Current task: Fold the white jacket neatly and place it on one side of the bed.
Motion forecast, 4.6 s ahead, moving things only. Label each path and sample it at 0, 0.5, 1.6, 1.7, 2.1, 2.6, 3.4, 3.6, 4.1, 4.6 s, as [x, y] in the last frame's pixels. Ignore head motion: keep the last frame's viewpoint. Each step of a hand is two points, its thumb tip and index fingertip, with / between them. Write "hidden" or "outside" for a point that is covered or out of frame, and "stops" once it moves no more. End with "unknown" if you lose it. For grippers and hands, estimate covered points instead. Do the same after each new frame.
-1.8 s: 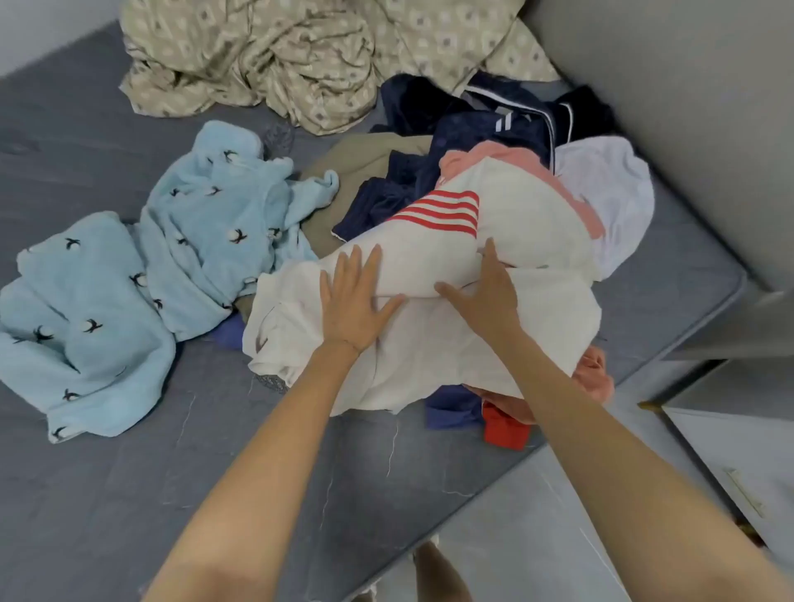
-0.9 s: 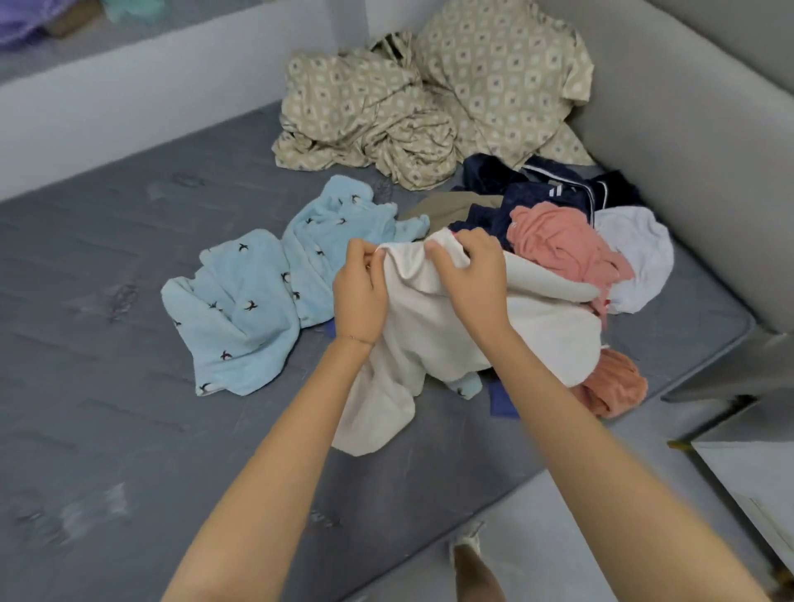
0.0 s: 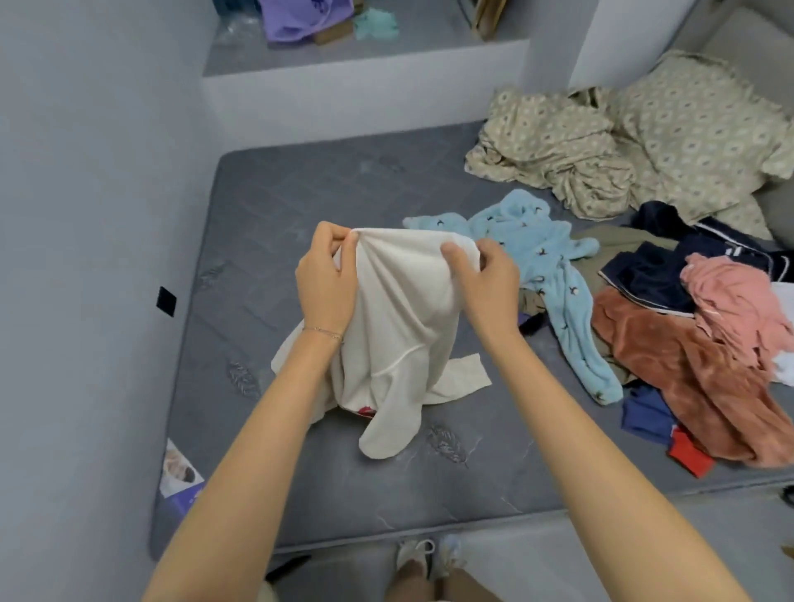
white hooded jacket with red stripes: [391, 335] [377, 390] [376, 391] [376, 391] [362, 384] [353, 360] [318, 254] [327, 263] [312, 302] [319, 319]
left hand: [349, 233]/[351, 245] [356, 361]/[355, 372] [380, 406]/[373, 408] [375, 407]/[373, 414] [354, 390]/[358, 384] [339, 338]/[334, 325] [204, 155]/[178, 183] [212, 139]/[188, 173] [265, 146]/[239, 191] [258, 224]/[256, 236]
right hand: [449, 244]/[479, 272] [417, 354]/[431, 369] [400, 385]/[409, 366] [394, 389]/[403, 368] [366, 403]/[366, 362] [360, 286]/[373, 301] [361, 112]/[395, 147] [378, 161]/[376, 178] [330, 325]/[356, 302] [347, 273]/[364, 295]

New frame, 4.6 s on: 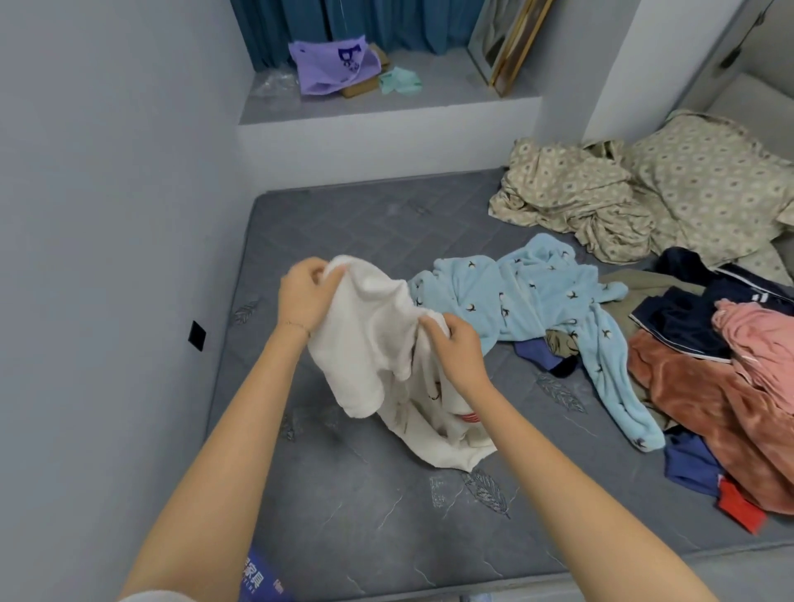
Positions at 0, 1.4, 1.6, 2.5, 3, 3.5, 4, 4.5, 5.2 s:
white hooded jacket with red stripes: [399, 362] [404, 344] [417, 336] [525, 380] [540, 381] [520, 394] outside outside [446, 403]
left hand: [340, 269]/[336, 280] [340, 299]/[314, 287] [377, 330]/[378, 360] [495, 384]/[497, 383] [451, 328]/[446, 336] [419, 239]/[413, 247] [417, 444]/[424, 443] [363, 401]/[367, 402] [377, 307]/[377, 308]
right hand: [423, 317]/[442, 340] [428, 183]/[443, 211] [434, 168]/[448, 200] [566, 233]/[560, 260] [659, 253]/[651, 283] [639, 277]/[645, 292] [763, 438]/[764, 456] [580, 384]/[587, 395] [487, 295]/[491, 297]

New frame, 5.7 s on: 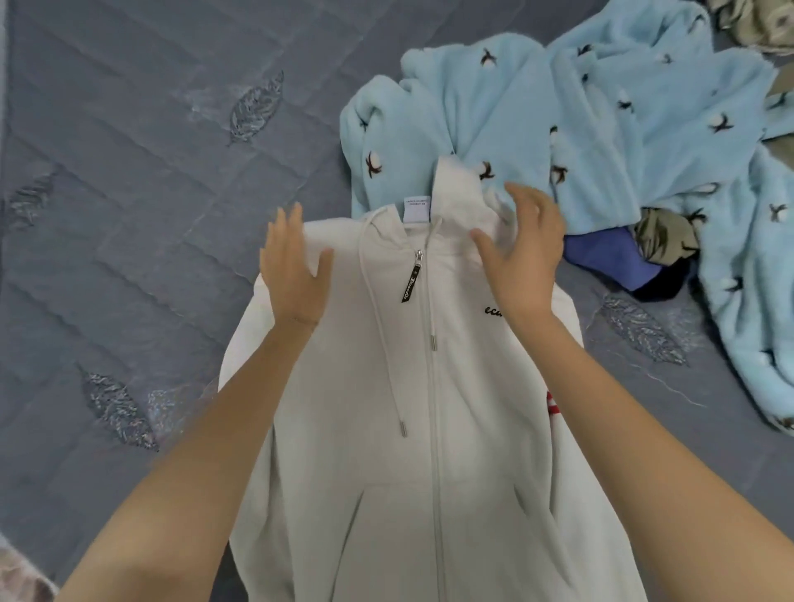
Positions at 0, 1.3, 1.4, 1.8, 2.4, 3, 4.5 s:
white hooded jacket with red stripes: [424, 416] [397, 446] [381, 451] [378, 442] [358, 447] [353, 427] [373, 445]
left hand: [326, 243]/[292, 210] [136, 496]/[149, 492] [80, 491]/[94, 483] [85, 474]/[87, 449] [25, 458]/[16, 434] [91, 431]/[97, 413] [160, 368]/[182, 365]
right hand: [474, 228]/[507, 189] [223, 402]/[224, 381] [202, 390]/[217, 384] [182, 420]/[191, 403] [148, 400]/[141, 345] [133, 393]/[144, 377] [198, 388]/[212, 366]

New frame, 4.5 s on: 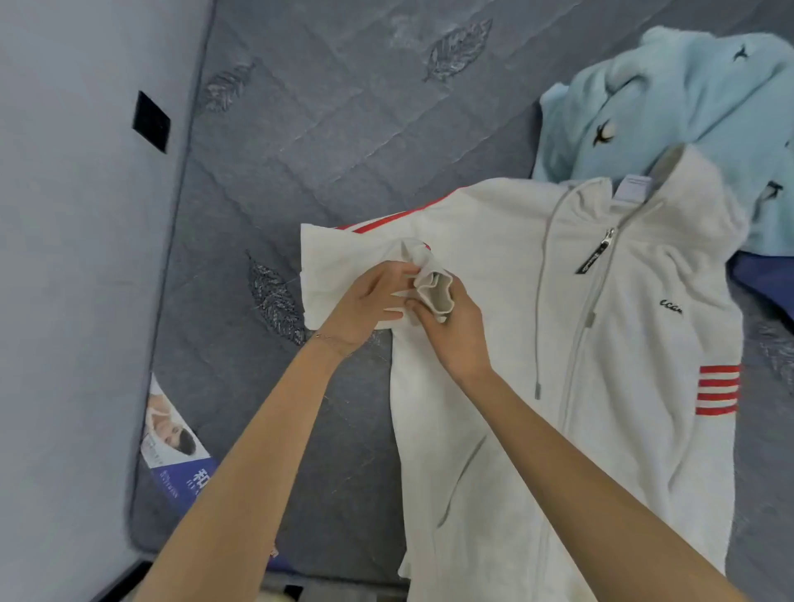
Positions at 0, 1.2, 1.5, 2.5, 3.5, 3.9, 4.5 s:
white hooded jacket with red stripes: [564, 391] [613, 396] [612, 394] [720, 371] outside outside [740, 401]
left hand: [399, 268]/[418, 272] [694, 299]/[706, 263] [742, 342]/[747, 318] outside outside outside outside
right hand: [411, 297]/[420, 281] [724, 324]/[745, 310] [734, 383]/[735, 401] outside outside outside outside

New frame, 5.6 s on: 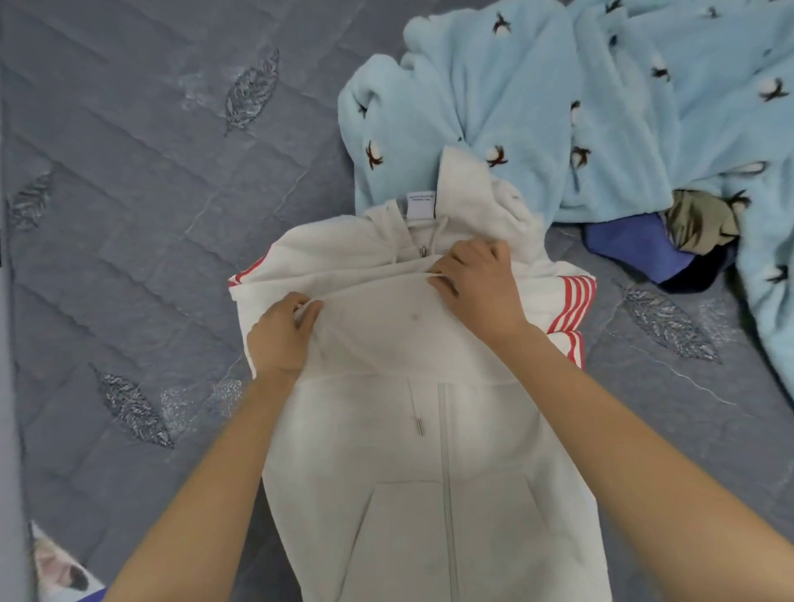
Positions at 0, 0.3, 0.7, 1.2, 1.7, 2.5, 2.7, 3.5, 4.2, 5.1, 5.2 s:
white hooded jacket with red stripes: [428, 391] [422, 385] [423, 390] [427, 403] [433, 391] [434, 382] [431, 384] [436, 375] [429, 382] [425, 468] [422, 467]
left hand: [314, 300]/[306, 307] [328, 267]/[307, 237] [343, 248]/[349, 280] [361, 275]/[360, 294] [349, 220]/[334, 234] [376, 219]/[391, 246] [389, 225]/[393, 223] [370, 154]/[375, 158] [307, 112]/[304, 112] [364, 362]/[355, 333] [392, 357]/[373, 309]
right hand: [434, 272]/[443, 276] [456, 220]/[493, 172] [470, 226]/[470, 274] [461, 260]/[490, 266] [496, 215]/[514, 225] [481, 190]/[509, 197] [479, 202]/[515, 217] [461, 131]/[476, 116] [507, 75]/[509, 75] [463, 365]/[469, 335] [433, 360]/[455, 314]

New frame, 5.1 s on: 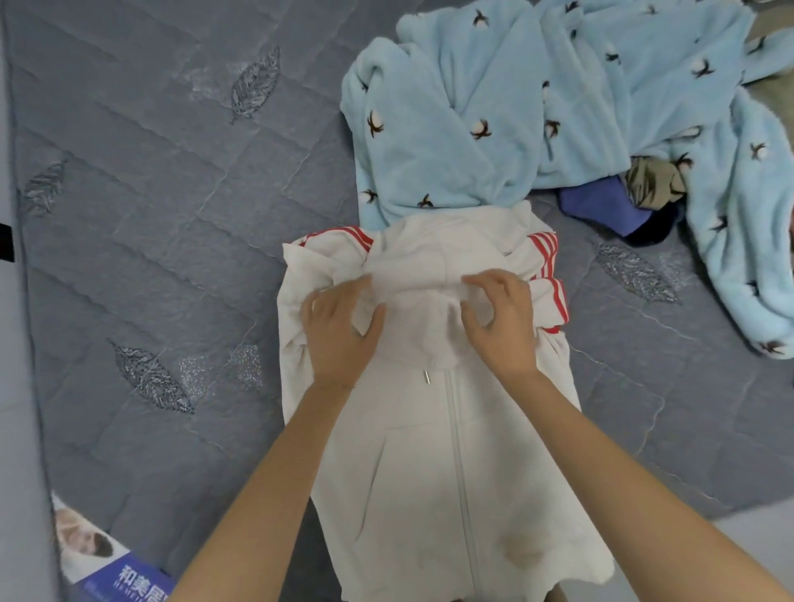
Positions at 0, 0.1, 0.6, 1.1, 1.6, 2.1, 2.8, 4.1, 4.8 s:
white hooded jacket with red stripes: [434, 397] [432, 398] [431, 392] [434, 400] [434, 400] [437, 409] [434, 395] [418, 298] [425, 286]
left hand: [379, 301]/[369, 279] [402, 298]/[383, 257] [416, 314]/[387, 268] [421, 494]/[395, 448] [375, 586]/[326, 562] [384, 595]/[378, 598] [395, 510]/[379, 492] [364, 240]/[355, 237] [335, 213]/[322, 208]
right hand: [465, 299]/[467, 277] [438, 297]/[455, 260] [423, 313]/[436, 272] [477, 497]/[498, 434] [531, 556]/[580, 506] [562, 565]/[566, 552] [517, 497]/[513, 481] [511, 223]/[543, 195] [549, 197]/[554, 198]

